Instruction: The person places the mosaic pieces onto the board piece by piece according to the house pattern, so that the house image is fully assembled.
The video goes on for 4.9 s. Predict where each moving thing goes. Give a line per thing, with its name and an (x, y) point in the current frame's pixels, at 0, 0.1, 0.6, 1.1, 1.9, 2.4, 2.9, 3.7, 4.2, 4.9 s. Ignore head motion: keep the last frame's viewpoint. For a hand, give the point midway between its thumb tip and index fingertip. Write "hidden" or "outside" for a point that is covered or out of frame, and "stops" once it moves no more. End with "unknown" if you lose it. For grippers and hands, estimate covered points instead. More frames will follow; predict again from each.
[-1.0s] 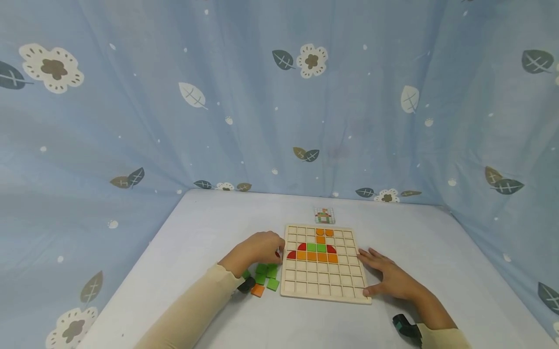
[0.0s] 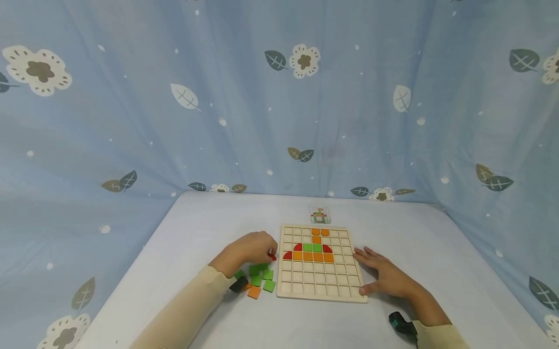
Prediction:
red quarter-circle tile: (273, 257) (273, 255) (294, 244) (322, 245) (343, 258) (339, 258) stops
left hand: (269, 263) (269, 260) (294, 251) (323, 254) (342, 264) (339, 265) (338, 264) (300, 251) (274, 257) (246, 273)

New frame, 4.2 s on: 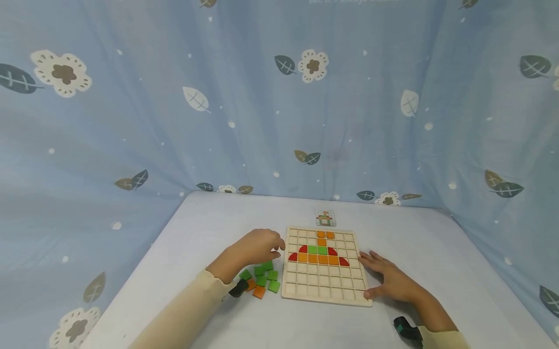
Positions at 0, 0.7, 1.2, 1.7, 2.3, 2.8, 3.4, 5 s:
green square tile: (245, 275) (245, 275) (244, 274) (261, 264) (294, 263) (302, 263) stops
left hand: (279, 257) (251, 273) (241, 281) (258, 269) (292, 270) (301, 272) (301, 275) (256, 274)

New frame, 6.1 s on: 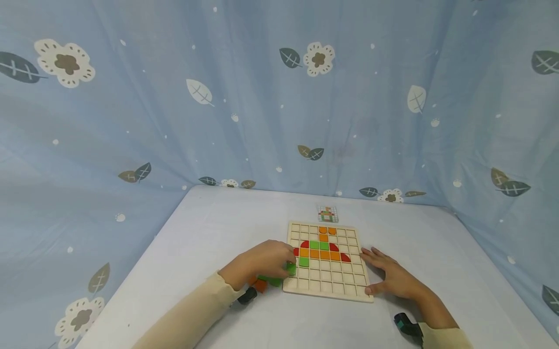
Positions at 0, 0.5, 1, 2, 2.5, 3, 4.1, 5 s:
green square tile: (291, 269) (301, 270) stops
green square tile: (270, 260) (270, 260) (270, 260) (270, 260) (271, 260) (270, 258) (297, 277) (303, 283)
left hand: (288, 275) (298, 276) (299, 280) (276, 262) (271, 265) (270, 264) (294, 284) (301, 293)

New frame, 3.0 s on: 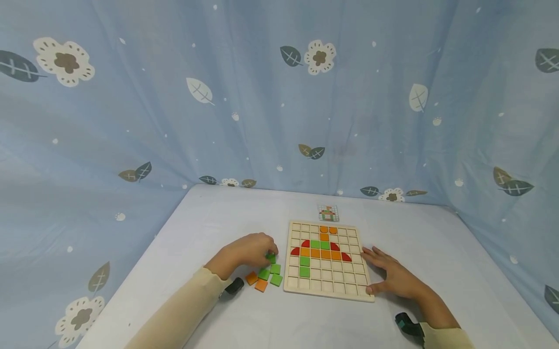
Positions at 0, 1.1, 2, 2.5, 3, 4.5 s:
green square tile: (271, 257) (297, 276) (304, 282) stops
left hand: (270, 263) (295, 284) (302, 293) (302, 294) (301, 290) (280, 265)

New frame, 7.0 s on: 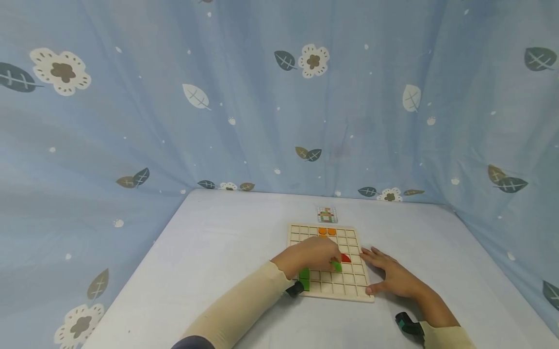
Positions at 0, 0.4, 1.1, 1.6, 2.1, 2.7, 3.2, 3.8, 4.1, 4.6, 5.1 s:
green square tile: hidden hidden (266, 276) (272, 267) (312, 265) (336, 276) stops
left hand: (334, 273) (312, 268) (264, 284) (271, 275) (312, 272) (332, 280) (333, 285) (337, 287) (326, 287) (287, 288) (275, 291)

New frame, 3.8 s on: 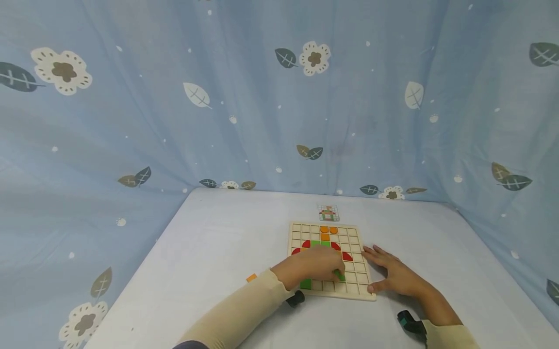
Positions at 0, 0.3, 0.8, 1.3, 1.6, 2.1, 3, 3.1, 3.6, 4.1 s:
green square tile: hidden hidden hidden (278, 280) (280, 280) (280, 273) (314, 272) (321, 274) (342, 285) (342, 286)
left hand: (339, 285) (328, 285) (288, 287) (276, 289) (277, 287) (278, 281) (314, 280) (321, 283) (340, 293) (344, 296)

